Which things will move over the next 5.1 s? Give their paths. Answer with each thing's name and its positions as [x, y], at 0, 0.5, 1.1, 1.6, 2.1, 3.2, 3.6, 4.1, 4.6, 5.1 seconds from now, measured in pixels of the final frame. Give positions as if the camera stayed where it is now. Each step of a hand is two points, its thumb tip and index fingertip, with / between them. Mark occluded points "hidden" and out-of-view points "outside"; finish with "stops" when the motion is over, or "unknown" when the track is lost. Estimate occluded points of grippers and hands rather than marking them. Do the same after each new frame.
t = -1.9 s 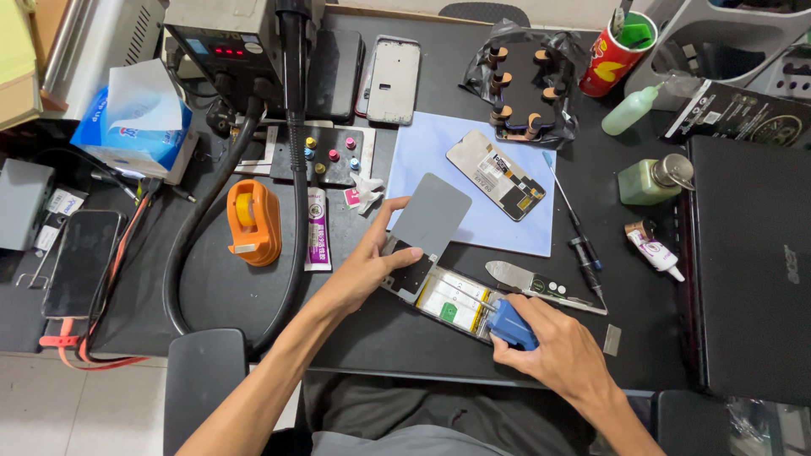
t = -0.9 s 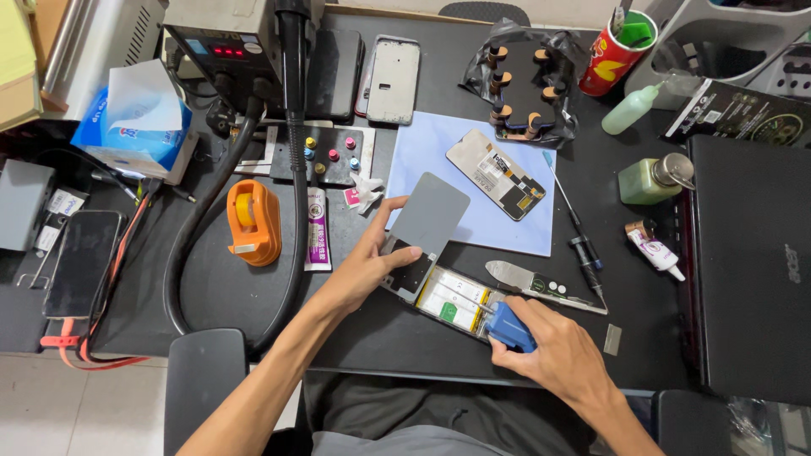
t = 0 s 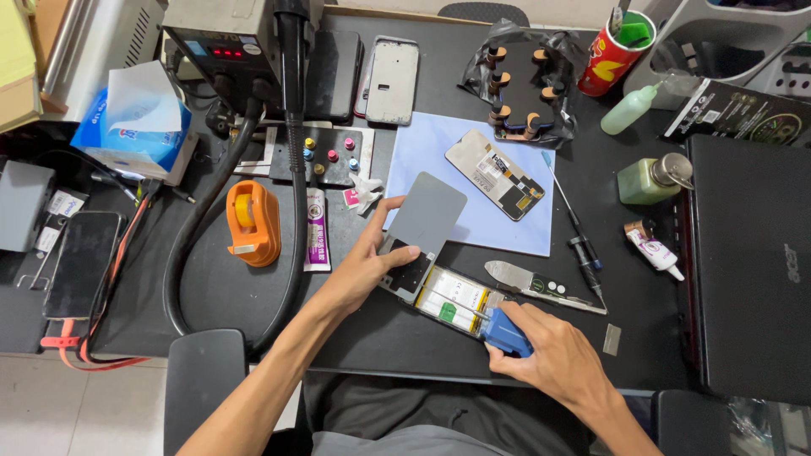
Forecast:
gray phone back cover: [421, 237] [424, 238] [424, 235] [422, 234] [404, 222] [409, 218] [419, 221] stops
left hand: [417, 255]/[410, 200] [420, 256]/[412, 201] [420, 252]/[410, 199] [418, 251]/[409, 199] [424, 249]/[387, 193] [423, 252]/[407, 199] [417, 253]/[416, 212] stops
right hand: [493, 351]/[502, 306] [498, 343]/[509, 301] [496, 345]/[506, 301] [496, 345]/[507, 304] [492, 329]/[509, 300] [489, 333]/[507, 303] [488, 340]/[502, 302] [489, 344]/[503, 301] stops

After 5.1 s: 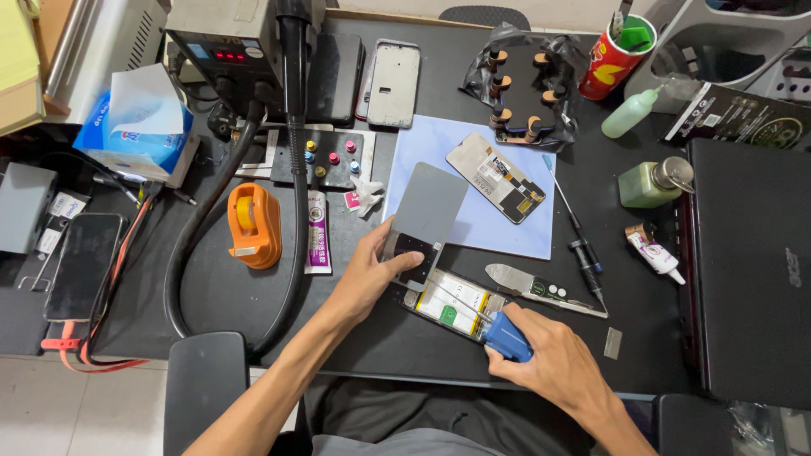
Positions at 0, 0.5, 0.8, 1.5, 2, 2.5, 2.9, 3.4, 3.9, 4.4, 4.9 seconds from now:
gray phone back cover: [424, 227] [425, 226] [425, 225] [410, 216] [409, 220] [405, 218] [405, 218] [403, 218] [403, 217] [409, 223] [394, 234]
blue electric glue remover tool: [508, 339] [510, 342] [508, 344] [507, 345] [524, 326] [518, 327] [520, 330] [517, 330] [515, 333] [515, 334] [522, 323]
left hand: [421, 258]/[419, 215] [422, 260]/[420, 215] [422, 259]/[418, 214] [415, 246]/[413, 208] [425, 258]/[415, 211] [422, 256]/[412, 206] [422, 257]/[412, 207] [420, 257]/[409, 207] [419, 256]/[410, 207] [425, 259]/[413, 210] [421, 257]/[424, 231]
right hand: [493, 353]/[502, 311] [496, 358]/[502, 312] [495, 361]/[503, 321] [492, 360]/[501, 323] [504, 338]/[520, 298] [500, 340]/[515, 301] [501, 344]/[515, 303] [499, 345]/[514, 306] [498, 348]/[512, 308] [496, 351]/[509, 311] [501, 332]/[518, 295]

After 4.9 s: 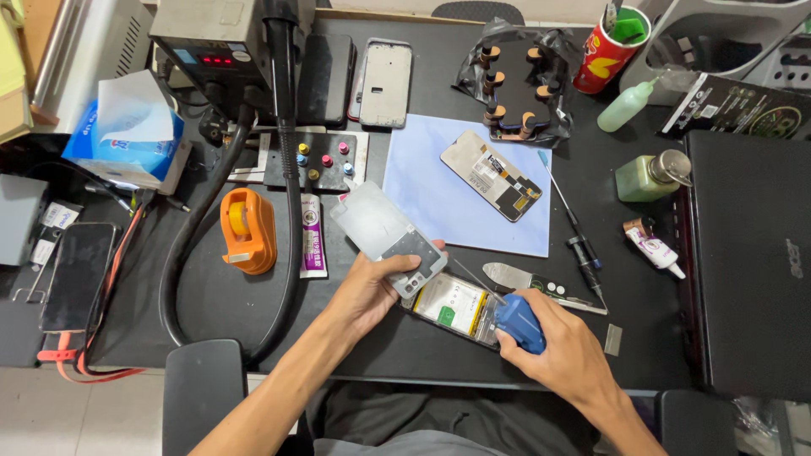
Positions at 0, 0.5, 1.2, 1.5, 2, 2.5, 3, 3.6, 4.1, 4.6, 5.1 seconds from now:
left hand: [416, 260]/[418, 234] [422, 266]/[419, 215] stops
right hand: [500, 335]/[515, 296] [497, 342]/[514, 306] [496, 347]/[512, 307] [494, 349]/[510, 311] [496, 346]/[513, 309] [495, 345]/[510, 309] [494, 347]/[509, 310] [491, 344]/[509, 310] [490, 345]/[508, 310] stops

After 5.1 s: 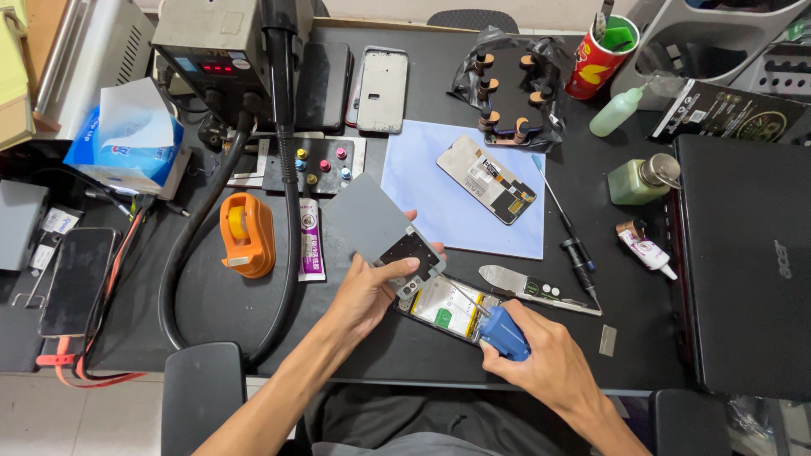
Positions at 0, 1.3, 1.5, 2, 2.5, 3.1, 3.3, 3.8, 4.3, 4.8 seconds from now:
blue electric glue remover tool: [504, 334] [505, 336] [505, 334] [521, 324] [506, 329] [504, 332] [504, 334] [519, 332] [536, 351] [534, 354]
right hand: [485, 350]/[500, 310] [485, 348]/[499, 309] [486, 348]/[501, 314] [499, 332]/[513, 301] [484, 342]/[501, 313] [483, 346]/[499, 312] [484, 349]/[499, 308] [497, 344]/[509, 316] [538, 342]/[505, 327] [540, 344]/[503, 329]

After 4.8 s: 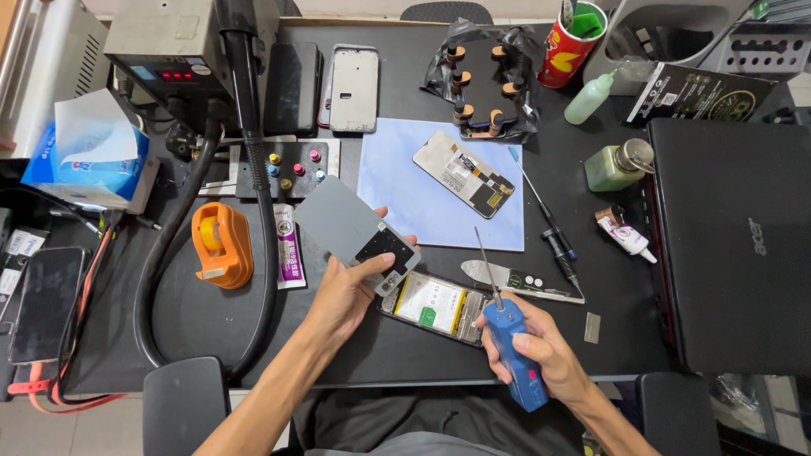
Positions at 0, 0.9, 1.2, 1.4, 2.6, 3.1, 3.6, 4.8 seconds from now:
blue electric glue remover tool: [513, 348] [513, 347] [513, 346] [511, 346] [512, 348] [512, 349] [504, 341] [480, 336]
right hand: [518, 337]/[482, 324] [512, 337]/[498, 282] [511, 335]/[499, 279] [510, 337]/[495, 281] [511, 337]/[496, 279] [510, 338]/[496, 278] [483, 344]/[478, 290] [462, 348]/[476, 314]

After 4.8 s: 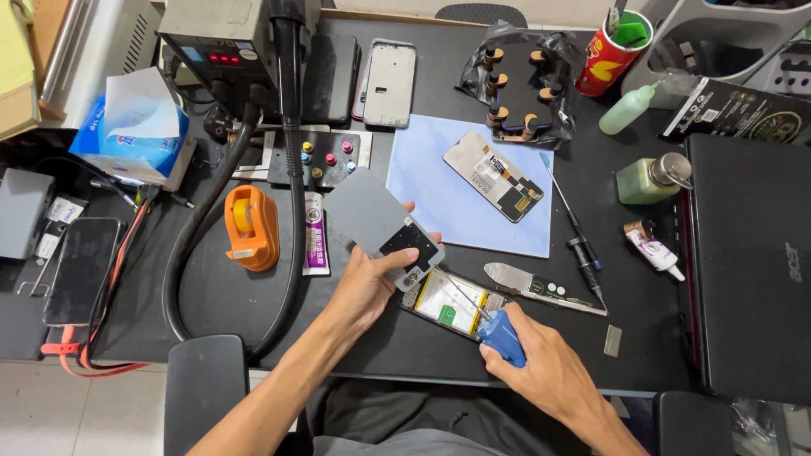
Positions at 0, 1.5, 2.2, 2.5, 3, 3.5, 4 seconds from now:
gray phone back cover: [383, 229] [387, 229] [394, 234] [395, 235] [451, 268] [495, 337] [509, 344]
blue electric glue remover tool: [503, 339] [519, 330] [509, 337] [507, 339] [531, 350] [534, 362] [544, 357]
left hand: [416, 255]/[410, 206] [419, 256]/[415, 207] [424, 265]/[423, 212] [426, 264]/[424, 213] [456, 303]/[453, 261] [462, 304]/[464, 283] [458, 313]/[450, 307]
right hand: [485, 350]/[500, 318] [497, 340]/[511, 304] [491, 349]/[507, 312] [490, 349]/[505, 311] [518, 348]/[496, 317] [519, 360]/[490, 338] [523, 374]/[500, 345]

